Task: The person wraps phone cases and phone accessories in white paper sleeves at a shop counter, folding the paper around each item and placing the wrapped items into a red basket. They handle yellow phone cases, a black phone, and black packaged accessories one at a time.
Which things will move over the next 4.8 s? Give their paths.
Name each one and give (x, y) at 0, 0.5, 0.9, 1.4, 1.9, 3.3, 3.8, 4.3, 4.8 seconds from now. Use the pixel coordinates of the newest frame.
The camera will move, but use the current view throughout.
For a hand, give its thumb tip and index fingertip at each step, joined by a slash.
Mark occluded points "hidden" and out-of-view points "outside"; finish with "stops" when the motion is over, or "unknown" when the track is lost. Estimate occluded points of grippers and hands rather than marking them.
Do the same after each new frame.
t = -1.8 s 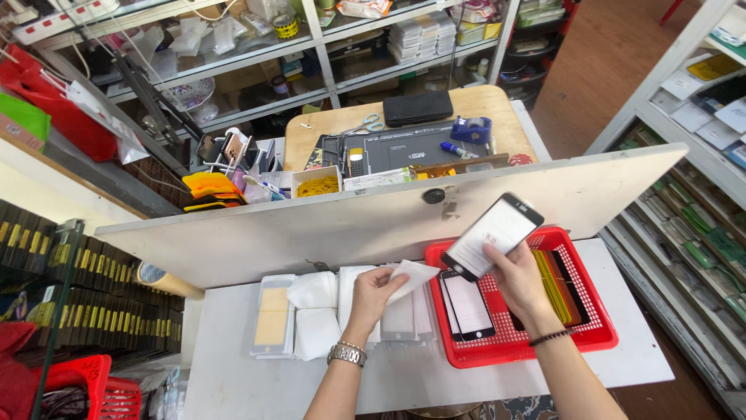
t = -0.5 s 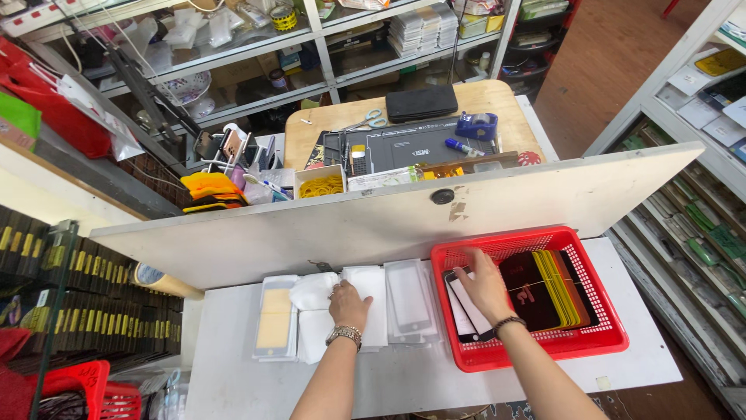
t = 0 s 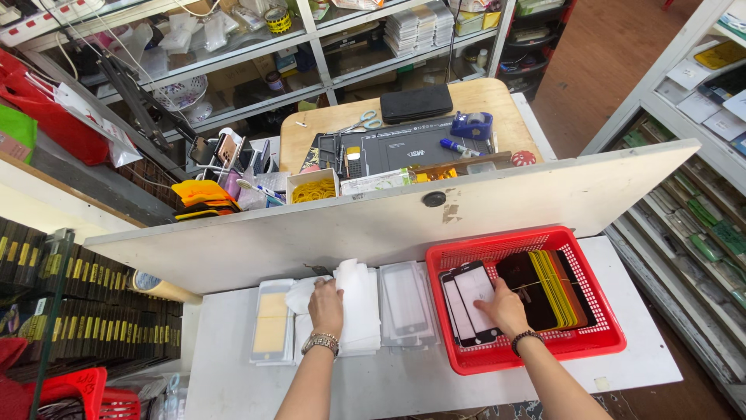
black-framed white screen protector: (478, 300) (479, 217) (447, 253) (406, 310) (415, 301) hidden hidden hidden hidden
black-framed white screen protector: hidden (483, 309) (483, 309) (483, 309) (475, 306) (427, 255) (405, 305) (412, 310) (412, 310)
black-framed white screen protector: hidden hidden hidden hidden hidden (462, 310) (462, 310) (462, 310) (488, 285)
white paper sleeve: (356, 301) (413, 283) (412, 292) (406, 308) (415, 300) hidden hidden hidden hidden
white paper sleeve: hidden hidden hidden hidden (360, 306) (398, 300) (405, 304) (412, 308) (412, 308)
white paper sleeve: hidden hidden hidden hidden hidden hidden hidden (364, 306) (377, 286)
left hand: (341, 290)/(335, 278) (409, 277)/(393, 284) (414, 276)/(414, 282) (388, 271)/(392, 276) (368, 297)/(339, 281) (396, 278)/(399, 278) (386, 258)/(388, 260) (361, 297)/(343, 287) (379, 270)/(381, 274)
right hand: (471, 301)/(491, 279) (488, 230)/(492, 210) (459, 254)/(459, 228) (417, 288)/(418, 255) (463, 307)/(484, 282) (437, 253)/(433, 242) (420, 261)/(411, 255) (450, 311)/(479, 281) (484, 276)/(494, 268)

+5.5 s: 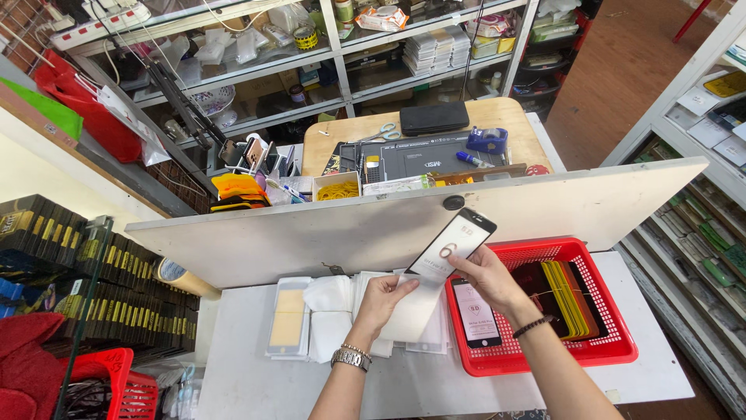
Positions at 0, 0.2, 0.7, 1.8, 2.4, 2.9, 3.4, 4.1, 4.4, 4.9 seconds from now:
black-framed white screen protector: (450, 247) (450, 238) (423, 294) (417, 303) hidden hidden hidden hidden hidden hidden
black-framed white screen protector: (476, 312) (476, 312) (476, 312) (482, 307) (459, 249) (470, 240) (445, 239) (417, 307) (417, 308) hidden
white paper sleeve: hidden hidden hidden (377, 307) (407, 295) (413, 300) (418, 313) (417, 307) (417, 308) hidden
stack of sleeved screen protectors: (432, 329) (432, 329) (432, 329) (432, 329) (432, 329) (432, 329) (432, 329) (432, 329) (432, 329) (406, 302)
left hand: (416, 282)/(411, 294) (414, 286)/(418, 291) (419, 280)/(424, 284) (364, 296)/(349, 278) (404, 277)/(409, 282) (416, 289)/(412, 302) (414, 291)/(422, 293) (410, 273)/(419, 274) (412, 291)/(401, 289) (409, 306)/(406, 306)
right hand: (453, 255)/(447, 245) (453, 249)/(448, 240) (442, 251)/(437, 237) (479, 315)/(492, 298) (454, 269)/(453, 252) (456, 258)/(454, 245) (442, 256)/(442, 243) (429, 289)/(429, 256) (408, 295)/(441, 265) (410, 310)/(457, 279)

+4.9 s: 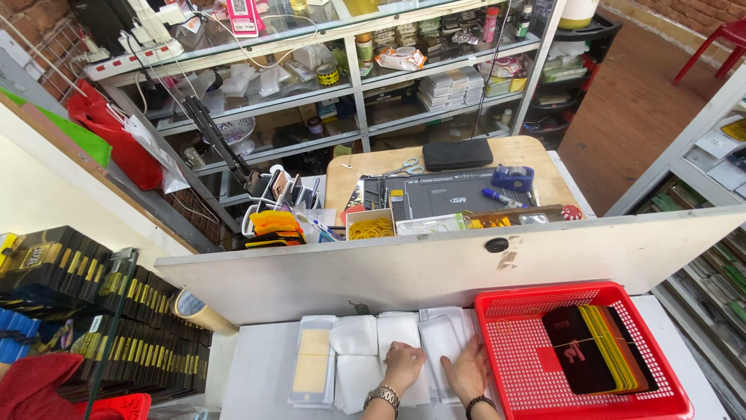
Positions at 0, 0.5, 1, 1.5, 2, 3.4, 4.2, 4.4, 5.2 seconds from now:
stack of sleeved screen protectors: (449, 350) (444, 349) (445, 352) (451, 336) (461, 338) (473, 354) (526, 343) (538, 361) (414, 353)
thin rubber band: hidden hidden hidden hidden hidden hidden (541, 306) (553, 332) (412, 342)
left hand: (433, 348)/(430, 347) (426, 349)/(424, 344) (422, 349)/(420, 338) (438, 338)/(429, 313) (450, 345)/(430, 303) (435, 349)/(437, 349) (491, 326)/(492, 321) (525, 360)/(503, 310) (401, 337)/(395, 325)
right hand: (434, 352)/(482, 319) (425, 347)/(437, 340) (422, 348)/(424, 340) (438, 338)/(447, 309) (473, 320)/(474, 300) (488, 327)/(491, 321) (587, 292)/(550, 300) (573, 274)/(533, 286) (429, 338)/(424, 327)

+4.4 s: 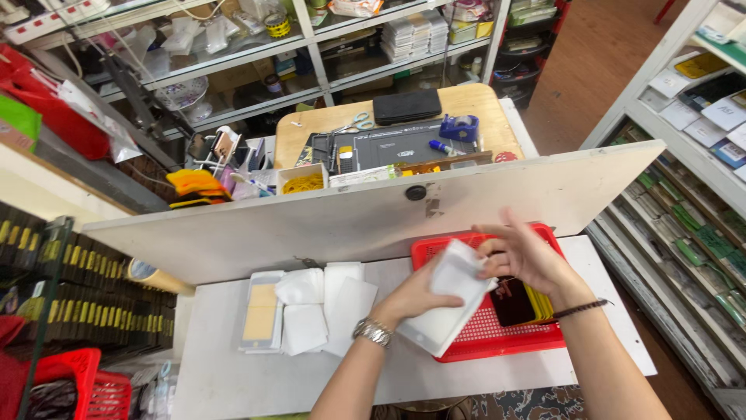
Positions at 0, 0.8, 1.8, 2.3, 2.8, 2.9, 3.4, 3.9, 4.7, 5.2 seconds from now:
stack of sleeved screen protectors: (448, 296) (354, 294) (284, 308) stops
thin rubber band: (476, 271) (358, 287) (287, 301) stops
stack of black screen protectors: (512, 302) (512, 302) (512, 302) (512, 302) (512, 302) (512, 302) (509, 293) (511, 292) (506, 310) (463, 335)
thin rubber band: (511, 284) (511, 284) (511, 284) (511, 284) (511, 284) (511, 284) hidden hidden (491, 292) (487, 298)
white paper sleeve: (349, 315) hidden (376, 312) (370, 301) stops
left hand: (462, 300)/(446, 255) (348, 286)/(347, 276) (294, 297)/(274, 286) (285, 280)/(258, 275) (461, 289)/(462, 277) (479, 295)/(482, 284) (523, 286)/(492, 275) (520, 290)/(479, 276) (490, 265)/(502, 295) (472, 304)/(473, 333)
right hand: (503, 217)/(471, 231) (376, 286)/(375, 276) (382, 305)/(397, 300) (400, 296)/(407, 276) (511, 296)/(533, 274) (516, 298)/(536, 275) (519, 309)/(529, 288) (503, 315)/(517, 297) (490, 297)/(496, 291) (483, 296)/(479, 303)

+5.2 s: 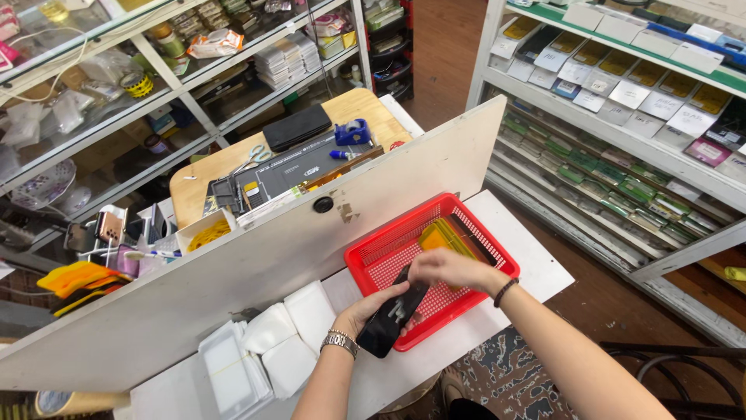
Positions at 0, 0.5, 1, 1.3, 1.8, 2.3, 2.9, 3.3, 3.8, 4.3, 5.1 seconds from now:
stack of black screen protectors: (393, 312) (331, 308) (363, 280) (340, 297) stops
black BAKU screen protector: hidden hidden hidden (393, 280) (364, 273) (347, 282) (370, 230) (361, 221) (337, 235) (322, 306) (352, 297)
white paper sleeve: (312, 315) (312, 315) (312, 315) (312, 315) (310, 316) (331, 306) (348, 296) (339, 301) (335, 308) (329, 304) (354, 297)
left hand: (407, 283)/(418, 308) (354, 281)/(376, 282) (311, 300)/(304, 295) (339, 311)/(314, 300) (328, 313)/(321, 319) (330, 304)/(312, 288) (358, 276)/(364, 275) (349, 279)/(356, 276) (341, 282)/(350, 279) (330, 270)/(339, 268) (341, 318)/(326, 304)
right hand: (412, 270)/(412, 279) (370, 260)/(378, 249) (398, 269)/(400, 266) (399, 272)/(410, 252) (381, 263)/(374, 260) (367, 270)/(362, 267) (396, 228)/(396, 217) (390, 217)/(391, 203) (367, 236)/(362, 227) (339, 255)/(333, 238) (377, 294)/(363, 277)

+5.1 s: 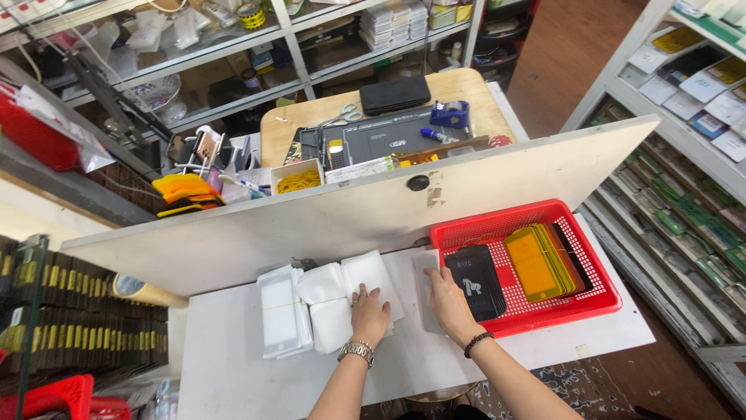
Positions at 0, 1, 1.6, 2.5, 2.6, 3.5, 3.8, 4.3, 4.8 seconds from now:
black BAKU screen protector: (429, 289) (418, 303) stops
white paper sleeve: (429, 289) (418, 303) stops
black BAKU screen protector: (478, 282) (481, 276) (492, 209) (433, 243) (431, 247) (413, 302) stops
white paper sleeve: (372, 286) (389, 279) (424, 271) (428, 295) (428, 293) (413, 302) stops
black BAKU screen protector: hidden hidden (480, 282) (480, 282) (480, 282) (480, 282) (483, 277) (469, 223) (435, 214)
white paper sleeve: hidden hidden (367, 288) (367, 288) (367, 288) (367, 288) (384, 304) (377, 287) (401, 281)
left hand: (391, 299)/(378, 281) (387, 270)/(390, 267) (429, 264)/(431, 262) (426, 269)/(431, 277) (424, 267)/(429, 275) (385, 286)/(373, 277) (383, 296)/(361, 272) (361, 266)/(346, 252) (397, 266)/(393, 266)
right hand: (436, 288)/(426, 267) (465, 286)/(495, 255) (482, 219)/(482, 209) (452, 216)/(451, 192) (444, 214)/(443, 195) (466, 288)/(499, 269) (474, 276)/(487, 264) (469, 237)/(467, 222) (435, 229)/(433, 217)

